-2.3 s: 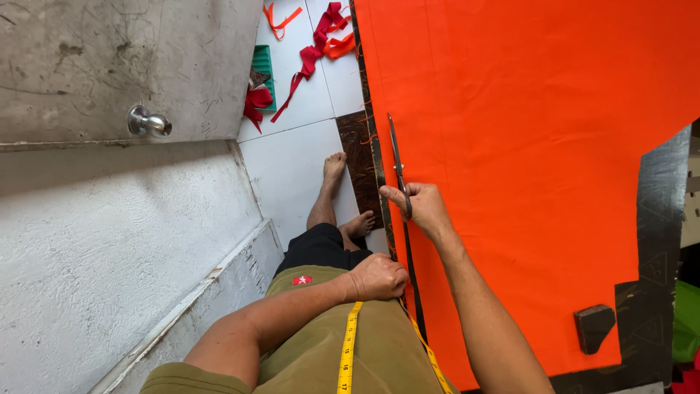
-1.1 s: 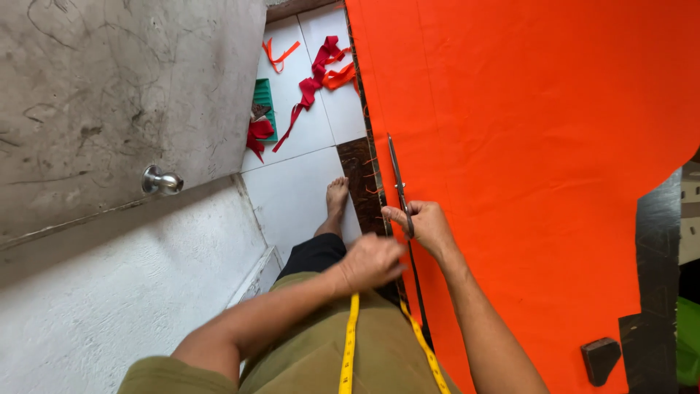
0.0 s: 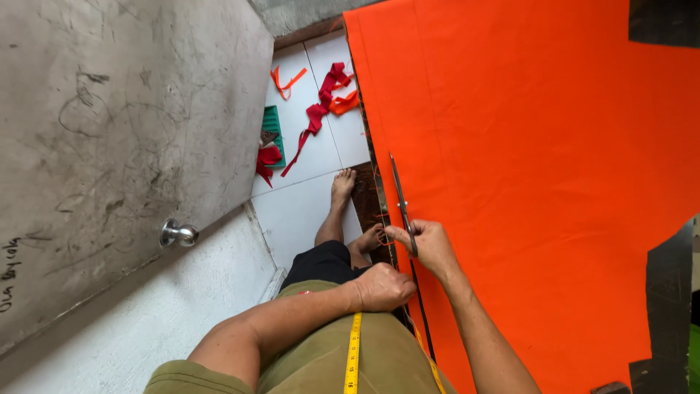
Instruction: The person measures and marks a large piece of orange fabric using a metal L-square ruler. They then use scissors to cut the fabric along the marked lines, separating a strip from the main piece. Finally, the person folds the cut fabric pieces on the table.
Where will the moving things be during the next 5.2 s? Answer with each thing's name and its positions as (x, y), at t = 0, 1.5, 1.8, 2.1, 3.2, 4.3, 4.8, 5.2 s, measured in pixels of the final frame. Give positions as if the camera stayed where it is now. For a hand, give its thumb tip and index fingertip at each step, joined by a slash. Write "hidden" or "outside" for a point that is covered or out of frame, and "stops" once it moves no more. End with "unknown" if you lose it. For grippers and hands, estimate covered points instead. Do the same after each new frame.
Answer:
large metal scissors: (401, 205) (393, 153) (391, 149) (389, 127) (378, 76) (568, 356) (518, 301) (475, 255)
large orange fabric sheet: (520, 192) (516, 165) (514, 162) (519, 159) (517, 155) (525, 207) (559, 252) (556, 225)
left hand: (412, 289)/(404, 290) (412, 285)/(400, 286) (412, 285)/(399, 286) (412, 285)/(398, 286) (411, 285)/(397, 286) (421, 178)/(432, 144) (446, 230)/(442, 190) (401, 169)/(383, 144)
right hand: (387, 227)/(408, 245) (376, 178)/(407, 196) (376, 174)/(404, 191) (371, 155)/(403, 171) (359, 103)/(394, 121) (537, 340)/(574, 363) unknown

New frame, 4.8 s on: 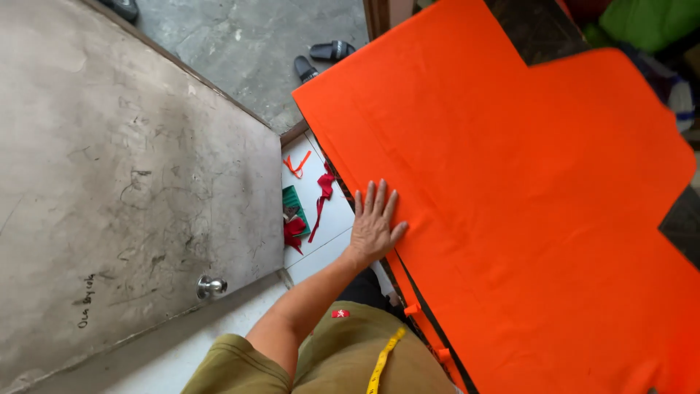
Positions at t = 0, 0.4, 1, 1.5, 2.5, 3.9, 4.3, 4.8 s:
large metal scissors: (500, 270) (436, 233) (333, 175) (328, 154) (330, 130) outside outside outside
large orange fabric sheet: (509, 208) (494, 185) (439, 141) (428, 130) (417, 147) (488, 220) (497, 280) (525, 350)
long narrow orange fabric strip: hidden hidden (320, 155) (325, 165) (321, 183) hidden hidden hidden
left hand: (409, 222)/(396, 191) (355, 183)/(335, 168) (320, 157)/(320, 165) (322, 156)/(324, 166) (313, 170)/(316, 176) (402, 131)/(379, 128) outside outside

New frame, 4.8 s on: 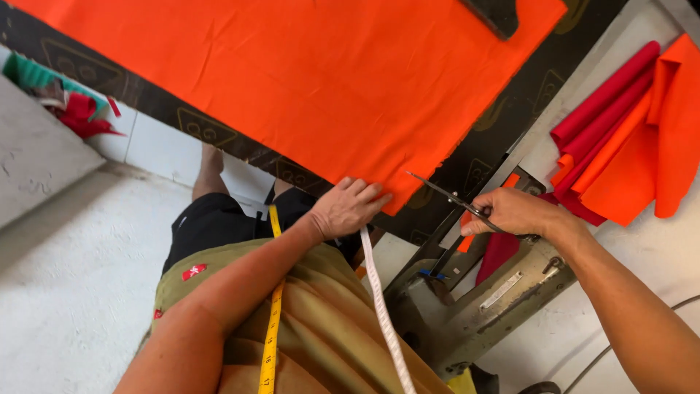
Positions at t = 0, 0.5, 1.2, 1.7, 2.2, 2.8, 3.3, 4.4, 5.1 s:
large metal scissors: (453, 198) (451, 200) (439, 197) (430, 191) (425, 188) (415, 182) (404, 174) (381, 157) (354, 133)
large orange fabric sheet: (317, 66) (337, 91) (340, 85) (334, 83) (331, 84) (335, 83) (333, 73) (338, 60) (333, 48)
left hand: (378, 209)/(389, 195) (375, 208)/(386, 197) (374, 210)/(386, 198) (375, 211)/(386, 199) (376, 211)/(385, 200) (377, 211)/(385, 201) (377, 211)/(387, 200) (397, 202)/(406, 169) (397, 202)/(406, 172)
right hand: (465, 234)/(481, 230) (459, 238)/(477, 234) (444, 237)/(465, 232) (437, 234)/(459, 229) (429, 230)/(452, 225) (418, 220)/(444, 216) (405, 214)/(431, 212) (384, 198)/(411, 196) (358, 169)/(386, 170)

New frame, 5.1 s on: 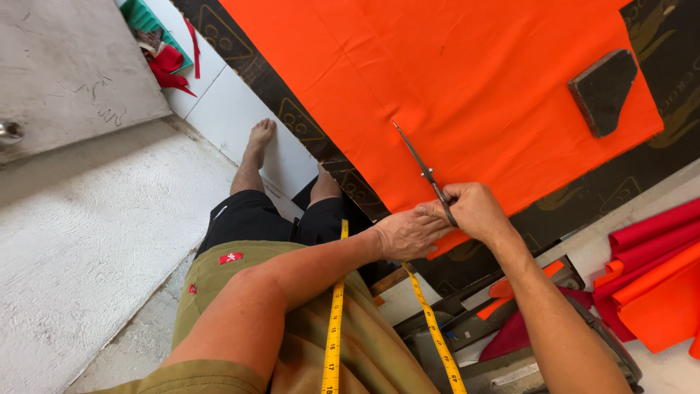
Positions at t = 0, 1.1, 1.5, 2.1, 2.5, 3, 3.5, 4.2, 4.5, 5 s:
large metal scissors: (428, 173) (392, 118) (388, 115) (369, 88) (352, 67) (338, 44) (320, 20) outside outside outside
large orange fabric sheet: (437, 93) (439, 61) (430, 31) outside outside outside outside outside outside outside
left hand: (440, 249)/(459, 223) (435, 250)/(462, 222) (416, 184)/(425, 167) (403, 178)/(426, 157) (405, 181)/(431, 155) (387, 152)/(415, 134) (362, 120)/(383, 100) (363, 127)/(389, 98) (360, 123)/(387, 91) (361, 125)/(390, 99)
right hand: (420, 206)/(445, 216) (382, 160)/(414, 168) (381, 157)/(408, 165) (362, 129)/(390, 137) (344, 110)/(375, 118) (332, 89)/(364, 98) (311, 61)/(343, 74) (271, 14)/(307, 27) outside/(296, 7) outside

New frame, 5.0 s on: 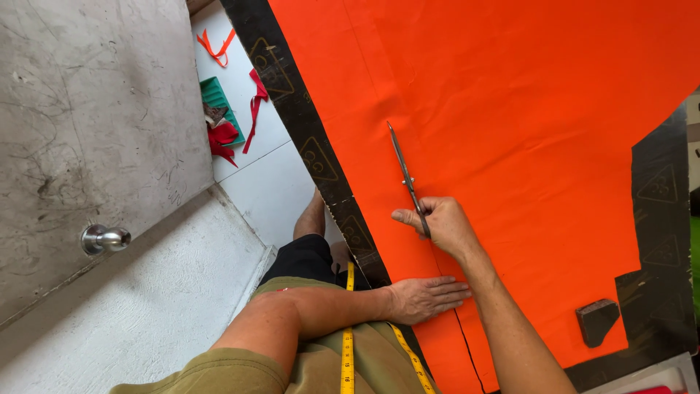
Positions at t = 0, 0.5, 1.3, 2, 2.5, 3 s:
large metal scissors: (408, 182) (396, 153) (393, 152) (383, 132) (373, 108) (363, 82)
large orange fabric sheet: (487, 153) (482, 135) (474, 109) (465, 84) (461, 75) (457, 63)
right hand: (392, 212)/(429, 225) (381, 184)/(420, 196) (378, 188)/(413, 200) (368, 168)/(404, 177) (357, 145)/(396, 152) (349, 120)/(390, 126)

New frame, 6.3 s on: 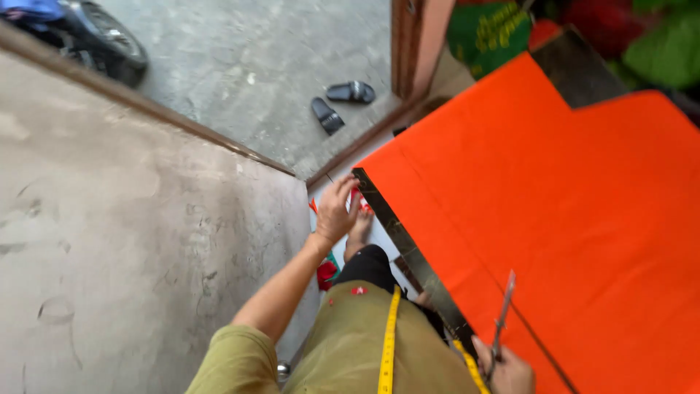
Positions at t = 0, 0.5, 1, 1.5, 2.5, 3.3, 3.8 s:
large metal scissors: (500, 323) (357, 217) (340, 189) (349, 169) (351, 165) (358, 157) (359, 161)
large orange fabric sheet: (569, 224) (516, 209) (484, 219) (489, 216) (493, 214) (496, 217) (505, 213)
left hand: (359, 192)/(358, 180) (351, 169)/(351, 159) (355, 162)/(350, 160) (355, 163)/(352, 161) (355, 158)/(352, 156) (355, 161)/(352, 157) (354, 148)/(356, 147)
right hand: (466, 338)/(474, 359) (335, 234)/(343, 254) (323, 192)/(312, 208) (329, 160)/(316, 180) (329, 157)/(320, 177) (340, 149)/(329, 168) (337, 157)/(330, 178)

